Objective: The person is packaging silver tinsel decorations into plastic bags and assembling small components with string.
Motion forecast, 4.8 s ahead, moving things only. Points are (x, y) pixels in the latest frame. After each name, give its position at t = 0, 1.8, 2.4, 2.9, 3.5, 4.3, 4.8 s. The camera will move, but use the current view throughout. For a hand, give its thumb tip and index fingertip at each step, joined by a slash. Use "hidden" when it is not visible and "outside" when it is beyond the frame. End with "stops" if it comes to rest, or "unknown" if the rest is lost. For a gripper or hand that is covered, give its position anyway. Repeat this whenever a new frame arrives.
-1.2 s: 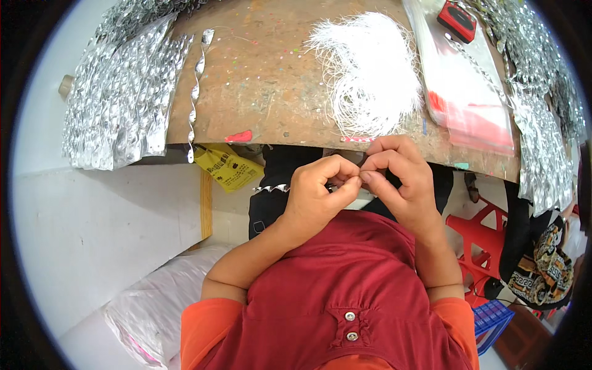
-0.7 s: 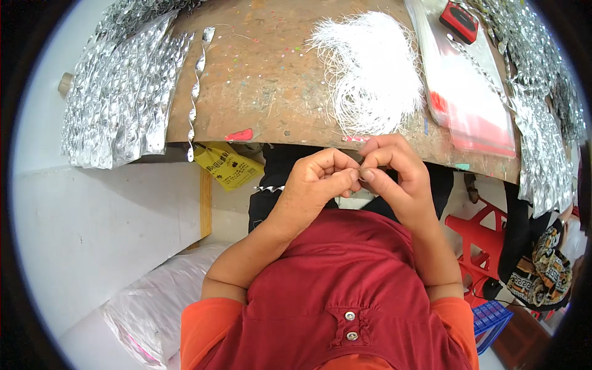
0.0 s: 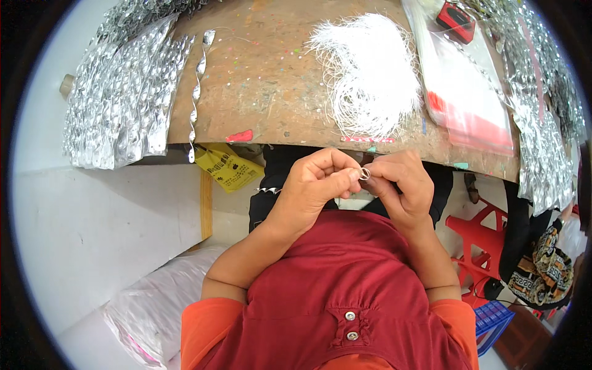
twisted silver strip: (279, 191) (292, 194) (198, 90) (212, 75) stops
twisted silver strip: hidden hidden outside outside outside (257, 144) (281, 183)
thin white string: (364, 174) (400, 168) (241, 37) (232, 32) stops
left hand: (354, 174)/(356, 172) (359, 201)/(370, 180) (224, 25)/(223, 20) (307, 16)/(307, 3) (334, 6)/(328, 7) (221, 79)/(235, 79) (296, 117)/(311, 119)
right hand: (368, 178)/(371, 171) (450, 128)/(446, 131) (424, 142)/(421, 135) (411, 142)/(411, 135) (397, 150)/(400, 144) (377, 139)/(376, 132) (373, 143)/(372, 139)

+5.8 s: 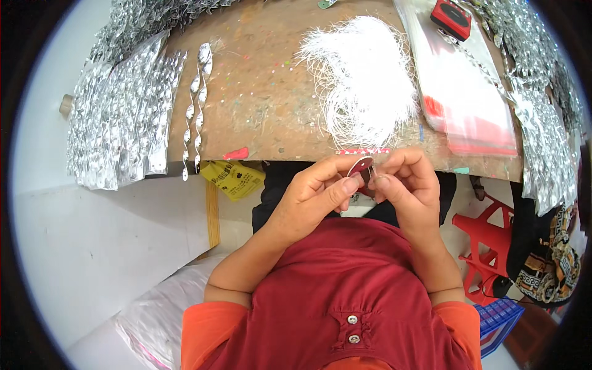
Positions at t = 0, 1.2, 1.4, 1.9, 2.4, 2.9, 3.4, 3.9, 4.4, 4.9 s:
twisted silver strip: (350, 176) hidden hidden (350, 191) (296, 197) (278, 211) (308, 212) (265, 216) stops
thin white string: (372, 172) (371, 181) (375, 183) (366, 177) (373, 174) (348, 184) (343, 191) (357, 186) (352, 180) (351, 189)
left hand: (353, 181)/(365, 162) (359, 187)/(367, 170) (366, 182)/(370, 179) (359, 164)/(363, 170) (332, 185)/(337, 176) (292, 203)/(298, 198) (331, 218)/(341, 200) (341, 202)/(345, 197) (339, 194)/(342, 194) (345, 197)/(346, 196)
right hand: (381, 177)/(387, 164) (379, 182)/(381, 169) (381, 184)/(381, 172) (375, 178)/(372, 168) (383, 169)/(374, 168) (374, 166)/(364, 171) (349, 185)/(343, 189) (363, 185)/(355, 177) (390, 165)/(388, 146) (361, 182)/(358, 177)

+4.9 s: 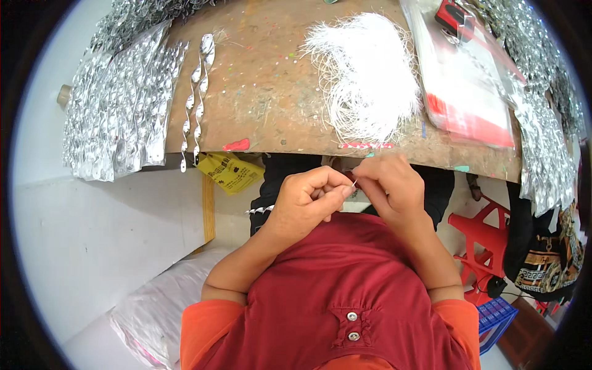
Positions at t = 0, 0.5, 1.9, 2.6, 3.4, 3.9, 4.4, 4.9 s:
left hand: (347, 191)/(348, 190) (344, 179)/(351, 172) (349, 185)/(353, 185) (343, 189)/(344, 187) (348, 187)/(352, 183) (346, 182)/(352, 177) (347, 185)/(349, 183) (351, 189)/(352, 191)
right hand: (364, 176)/(362, 171) (363, 183)/(365, 179) (372, 173)/(366, 170) (380, 172)/(379, 163) (365, 185)/(368, 177) (363, 188)/(362, 182) (365, 186)/(366, 179) (360, 180)/(361, 178)

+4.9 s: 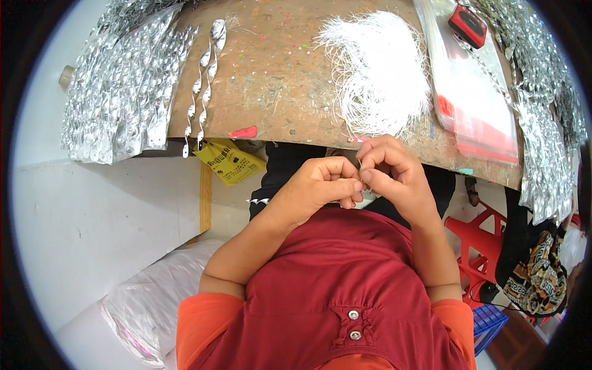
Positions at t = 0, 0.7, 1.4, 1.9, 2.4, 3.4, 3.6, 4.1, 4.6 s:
twisted silver strip: (268, 200) (267, 202) (276, 204) (283, 199) (273, 201) (326, 180) (243, 130) (209, 83) (218, 43)
thin white string: (362, 183) (362, 179) (364, 179) (366, 175) (375, 167) (414, 140) hidden hidden hidden
left hand: (359, 184)/(360, 186) (354, 173)/(356, 175) (355, 175)/(358, 177) (358, 179)/(360, 175) (358, 177)/(360, 177) (332, 171)/(339, 162) (257, 99)/(263, 90) (229, 64)/(226, 51) (229, 57)/(231, 54)
right hand: (368, 174)/(370, 172) (372, 178)/(372, 173) (369, 179)/(373, 174) (377, 176)/(380, 173) (378, 181)/(377, 162) (457, 130)/(456, 122) (440, 138)/(440, 124) (407, 73)/(404, 59) (380, 8)/outside

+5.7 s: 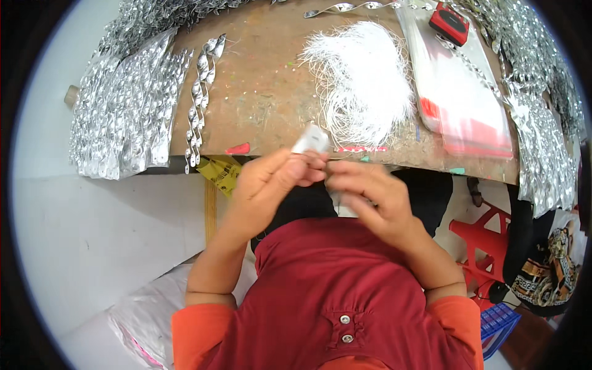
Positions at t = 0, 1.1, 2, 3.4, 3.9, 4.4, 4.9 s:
twisted silver strip: (298, 166) (305, 187) (282, 191) (288, 182) (308, 197) (307, 183) (315, 190)
thin white string: hidden (353, 165) (352, 165) (358, 166) (365, 170) (365, 165) (365, 171)
left hand: (303, 164)/(321, 161) (334, 187)/(340, 168) (335, 190)/(340, 160) (320, 187)/(321, 180) (313, 206)/(314, 199) (312, 195)/(320, 175) (320, 205)/(330, 188)
right hand: (348, 198)/(337, 178) (361, 177)/(371, 162) (359, 177)/(365, 158) (365, 179)/(369, 169) (374, 178)/(380, 167) (385, 178)/(392, 158) (384, 169)/(393, 137)

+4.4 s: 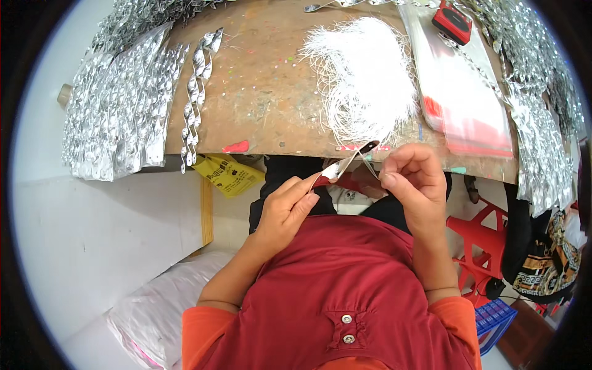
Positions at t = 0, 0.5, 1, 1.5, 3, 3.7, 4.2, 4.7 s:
twisted silver strip: (310, 185) (316, 195) (315, 195) (314, 195) (278, 212) (343, 193) (324, 195) (297, 189)
thin white string: (369, 166) (370, 173) (367, 171) (370, 171) (372, 189) hidden hidden hidden
left hand: (313, 195)/(321, 175) (322, 206)/(331, 188) (319, 207)/(325, 184) (317, 208)/(323, 188) (362, 191)/(365, 182) (345, 166)/(348, 171) (355, 196)/(357, 184) (304, 198)/(313, 182)
right hand: (390, 179)/(397, 159) (389, 171)/(398, 138) (380, 173)/(386, 138) (378, 174)/(380, 140) (369, 194)/(374, 180) (362, 188)/(360, 177) (380, 163)/(370, 156) (333, 177)/(320, 183)

